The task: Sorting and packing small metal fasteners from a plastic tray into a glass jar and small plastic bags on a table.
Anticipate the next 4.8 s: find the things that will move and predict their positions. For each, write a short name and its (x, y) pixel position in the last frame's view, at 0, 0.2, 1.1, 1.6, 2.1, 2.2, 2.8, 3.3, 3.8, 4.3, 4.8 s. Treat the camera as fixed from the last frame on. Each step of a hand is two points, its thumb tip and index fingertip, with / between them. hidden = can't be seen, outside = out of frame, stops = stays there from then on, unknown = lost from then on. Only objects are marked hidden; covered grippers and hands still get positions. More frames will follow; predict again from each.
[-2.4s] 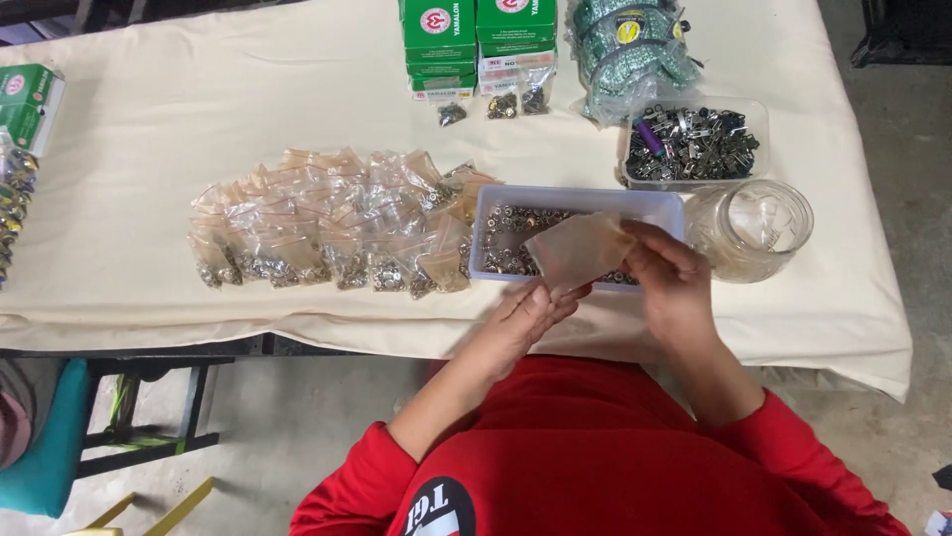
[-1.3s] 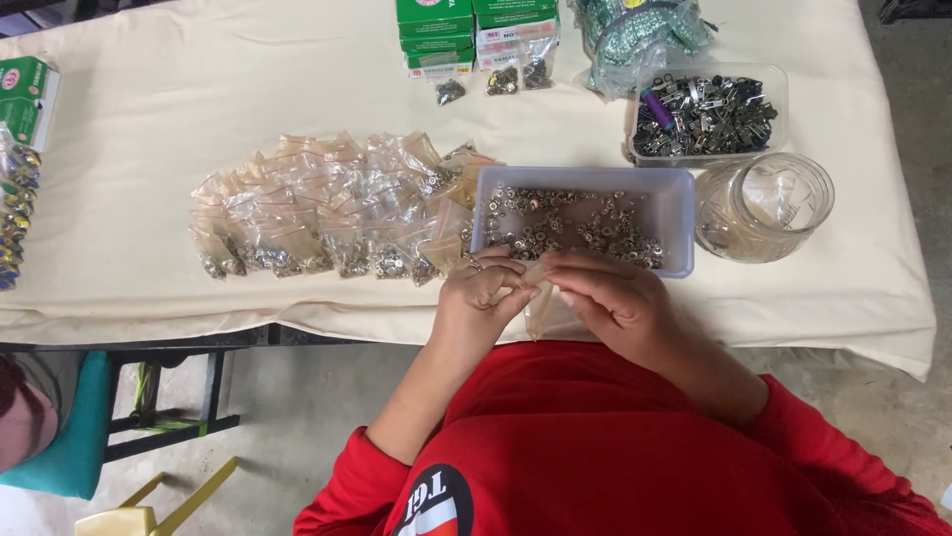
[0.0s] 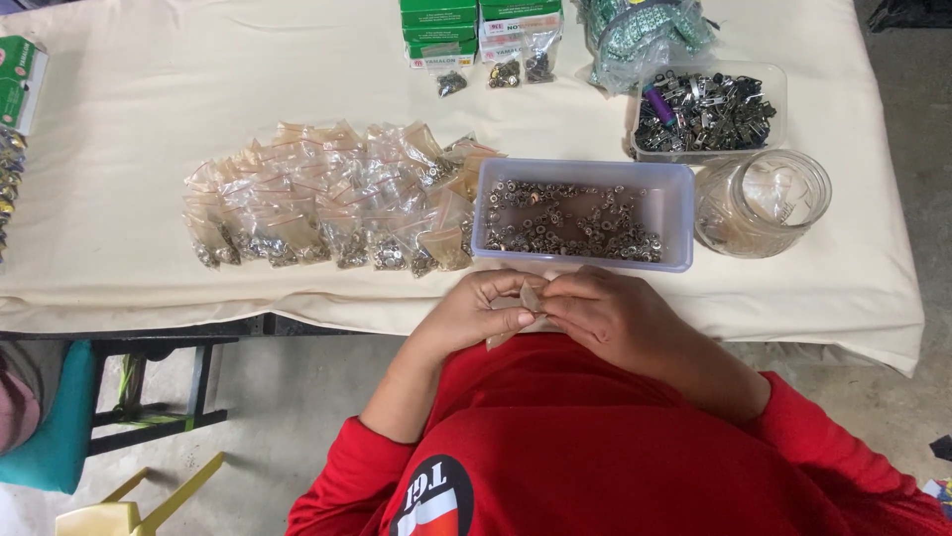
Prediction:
small clear zip bag: (518, 311) (524, 316) (482, 286) (466, 234) (466, 225) (464, 225) (479, 221) (525, 192) (539, 201) stops
handful of small silver fasteners: hidden hidden hidden hidden hidden hidden (571, 223) (566, 227) (607, 216) stops
left hand: (533, 320)/(545, 289) (532, 333)/(542, 317) (504, 305)/(514, 264) (479, 255)/(466, 205) (482, 243)/(464, 192) (480, 244)/(462, 192) (498, 239)/(482, 192) (543, 203)/(529, 164) (554, 212)/(539, 175) (549, 222)/(543, 182) (547, 221)/(543, 183)
right hand: (550, 319)/(541, 312) (544, 336)/(531, 332) (519, 204)/(505, 195) (549, 235)/(552, 237) (525, 246)/(529, 250) (555, 246)/(560, 249) (597, 217)/(592, 216) (564, 248)/(565, 217) (603, 212)/(600, 194) (615, 202)/(605, 186) (610, 201)/(597, 183)

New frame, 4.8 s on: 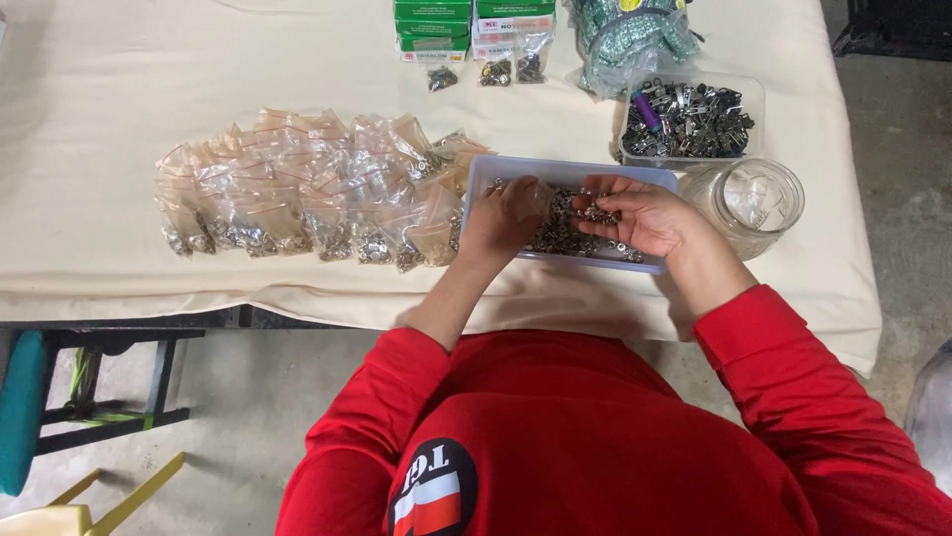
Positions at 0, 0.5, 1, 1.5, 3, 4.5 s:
handful of small silver fasteners: (598, 213) (599, 200) (572, 215) (589, 221) (572, 190) (577, 182)
right hand: (599, 201)/(587, 183) (596, 197)/(580, 179) (595, 250)/(558, 233) (603, 231)/(592, 226) (568, 190)/(559, 175) (569, 182)/(556, 168)

